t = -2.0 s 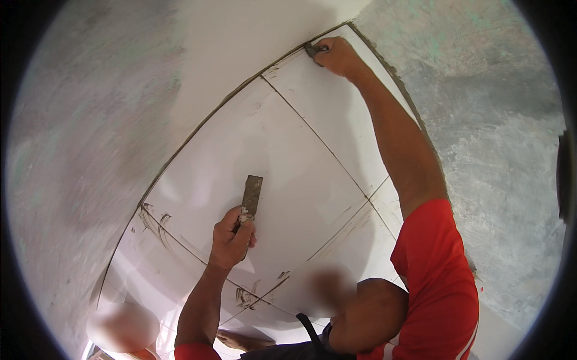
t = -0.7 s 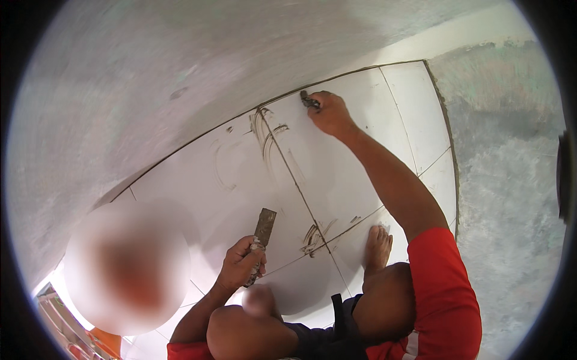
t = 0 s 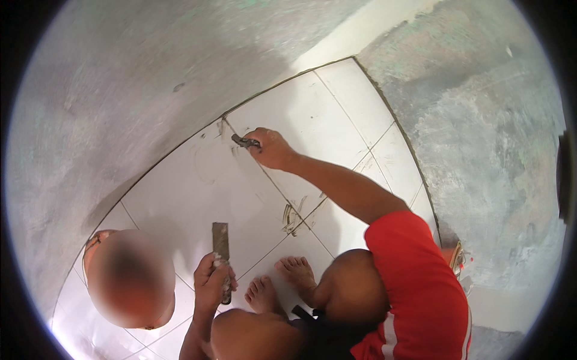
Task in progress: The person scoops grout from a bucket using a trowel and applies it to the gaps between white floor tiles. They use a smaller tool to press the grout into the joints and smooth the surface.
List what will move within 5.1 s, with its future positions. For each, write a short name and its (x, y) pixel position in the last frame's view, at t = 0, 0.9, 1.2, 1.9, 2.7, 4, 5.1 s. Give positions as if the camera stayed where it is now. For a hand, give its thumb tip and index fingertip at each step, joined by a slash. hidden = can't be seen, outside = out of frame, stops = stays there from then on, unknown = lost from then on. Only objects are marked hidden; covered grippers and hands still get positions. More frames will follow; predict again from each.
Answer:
metal putty knife: (222, 260) (212, 327) (204, 309) (216, 288) (203, 292) (204, 330) (204, 299)
small dark rubber grout spreader: (245, 142) (226, 120) (248, 170) (318, 198) (328, 196) (237, 120) (312, 236)
left hand: (225, 266)/(227, 258) (217, 337)/(215, 327) (208, 316)/(206, 308) (216, 294)/(217, 287) (205, 298)/(206, 292) (209, 337)/(209, 330) (206, 307)/(210, 298)
right hand: (252, 147)/(249, 139) (234, 120)/(226, 115) (262, 167)/(253, 168) (323, 211)/(320, 200) (329, 204)/(328, 193) (237, 123)/(239, 117) (316, 242)/(312, 234)

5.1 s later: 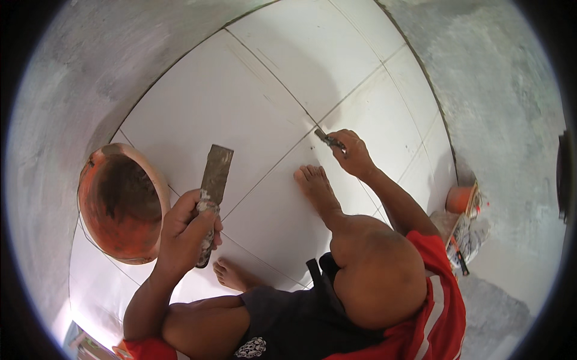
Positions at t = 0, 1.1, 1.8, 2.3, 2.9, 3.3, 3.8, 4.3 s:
metal putty knife: (209, 203) (245, 216) (240, 218) (240, 221) (229, 217) (226, 222) (226, 222) (227, 217)
small dark rubber grout spreader: (329, 140) (289, 154) (276, 181) (272, 177) (302, 159) (297, 156) (305, 135) (284, 162)
left hand: (210, 213)/(216, 202) (249, 222)/(249, 217) (246, 221)/(246, 219) (245, 224)/(246, 219) (232, 219)/(235, 215) (230, 225)/(232, 220) (231, 226)/(232, 223) (230, 221)/(231, 218)
right hand: (334, 147)/(330, 138) (298, 168)/(295, 160) (280, 189)/(275, 176) (282, 183)/(272, 171) (314, 165)/(303, 156) (311, 163)/(302, 154) (310, 144)/(306, 133) (293, 172)/(287, 162)

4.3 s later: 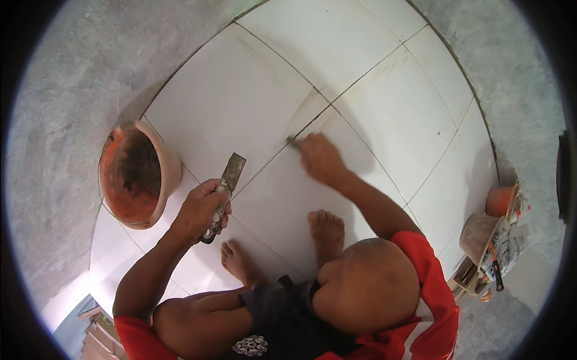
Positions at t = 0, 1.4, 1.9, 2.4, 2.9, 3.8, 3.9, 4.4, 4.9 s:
metal putty knife: (224, 191) (217, 198) (219, 198) (231, 197) (231, 200) (218, 189) (218, 190) (220, 194) (210, 194)
small dark rubber grout spreader: (295, 143) (262, 170) (278, 155) (254, 154) (237, 167) (271, 174) (282, 167) (258, 191) (290, 141)
left hand: (225, 194)/(229, 193) (219, 199)/(222, 199) (221, 200)/(227, 198) (233, 197)/(240, 197) (233, 185)/(238, 189) (217, 186)/(227, 187) (218, 187)/(228, 188) (224, 196)/(231, 197) (213, 193)/(218, 194)
right hand: (305, 154)/(298, 143) (273, 179)/(272, 175) (284, 162)/(279, 152) (255, 164)/(254, 153) (257, 185)/(244, 160) (280, 180)/(267, 163) (291, 177)/(279, 161) (278, 189)/(256, 184) (301, 152)/(291, 140)

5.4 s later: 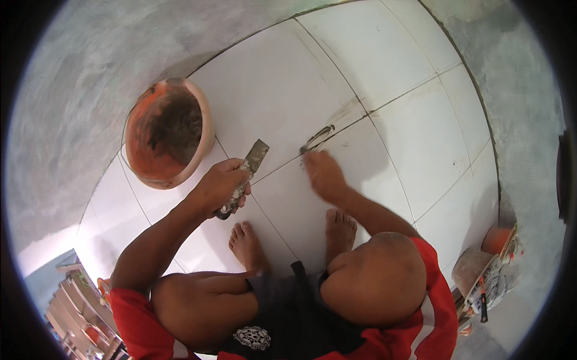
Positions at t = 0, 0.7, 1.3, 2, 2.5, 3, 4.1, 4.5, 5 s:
metal putty knife: (244, 174) (217, 214) (229, 228) (215, 253) (233, 238) (238, 230) (225, 225) stops
small dark rubber grout spreader: (307, 153) (285, 93) (257, 75) (319, 94) (308, 154) (293, 168) (296, 158) (286, 153) (402, 120)
left hand: (250, 171)/(253, 174) (217, 214)/(224, 214) (230, 236)/(238, 228) (219, 260)/(223, 253) (235, 244)/(241, 241) (238, 233)/(246, 227) (226, 229)/(233, 224) stops
right hand: (310, 166)/(307, 159) (289, 92)/(284, 84) (256, 66)/(255, 66) (320, 96)/(316, 87) (317, 167)/(312, 155) (304, 181)/(299, 171) (313, 168)/(301, 153) (298, 164)/(290, 150) (396, 126)/(398, 120)

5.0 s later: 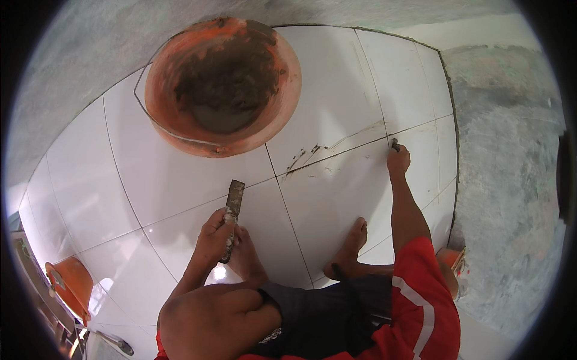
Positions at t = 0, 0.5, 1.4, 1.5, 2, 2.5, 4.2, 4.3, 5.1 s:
metal putty knife: (230, 218) (231, 215) (145, 171) (143, 160) (144, 141) (73, 248) (175, 188) (167, 182) (149, 210)
small dark rubber grout spreader: (395, 145) (279, 180) (319, 149) (273, 178) (308, 152) (282, 132) (249, 108) (243, 97) (235, 111)
worn orange bucket of grout: (223, 87) (223, 87) (223, 87) (223, 87) (201, 100) (129, 185) stops
left hand: (232, 223)/(237, 216) (232, 221)/(238, 215) (137, 163)/(149, 164) (133, 151)/(147, 151) (162, 130)/(155, 125) (73, 245)/(73, 236) (166, 191)/(176, 179) (166, 192)/(176, 179) (145, 209)/(155, 191)
right hand: (389, 149)/(391, 144) (293, 190)/(286, 178) (320, 162)/(320, 153) (280, 196)/(279, 185) (307, 158)/(306, 148) (287, 138)/(283, 123) (246, 110)/(237, 90) (251, 105)/(241, 86) (245, 115)/(238, 94)

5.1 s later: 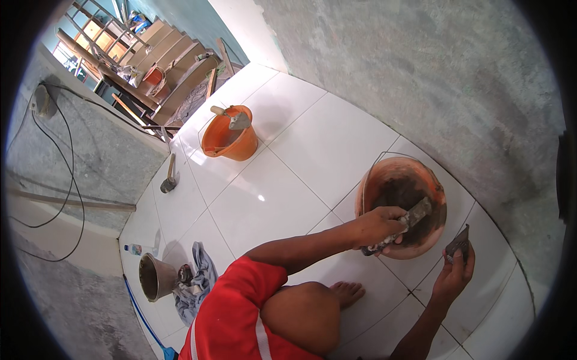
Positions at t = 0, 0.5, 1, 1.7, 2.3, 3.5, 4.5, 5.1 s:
metal putty knife: (399, 227) (396, 225) (400, 225) (402, 212) (403, 278) (404, 231) (395, 243) (397, 243)
small dark rubber grout spreader: (458, 245) (453, 241) (446, 228) (439, 247) (431, 249) (466, 237) (442, 263) (406, 296)
left hand: (405, 225)/(409, 226) (400, 225)/(405, 221) (400, 225)/(407, 223) (405, 213)/(411, 211) (398, 280)/(405, 280) (401, 237)/(399, 239) (396, 246)/(400, 238) (398, 247)/(402, 241)
right hand: (461, 251)/(465, 240) (455, 250)/(460, 239) (444, 237)/(451, 224) (442, 254)/(443, 243) (432, 260)/(433, 251) (463, 248)/(462, 241) (443, 274)/(444, 265) (408, 306)/(410, 298)

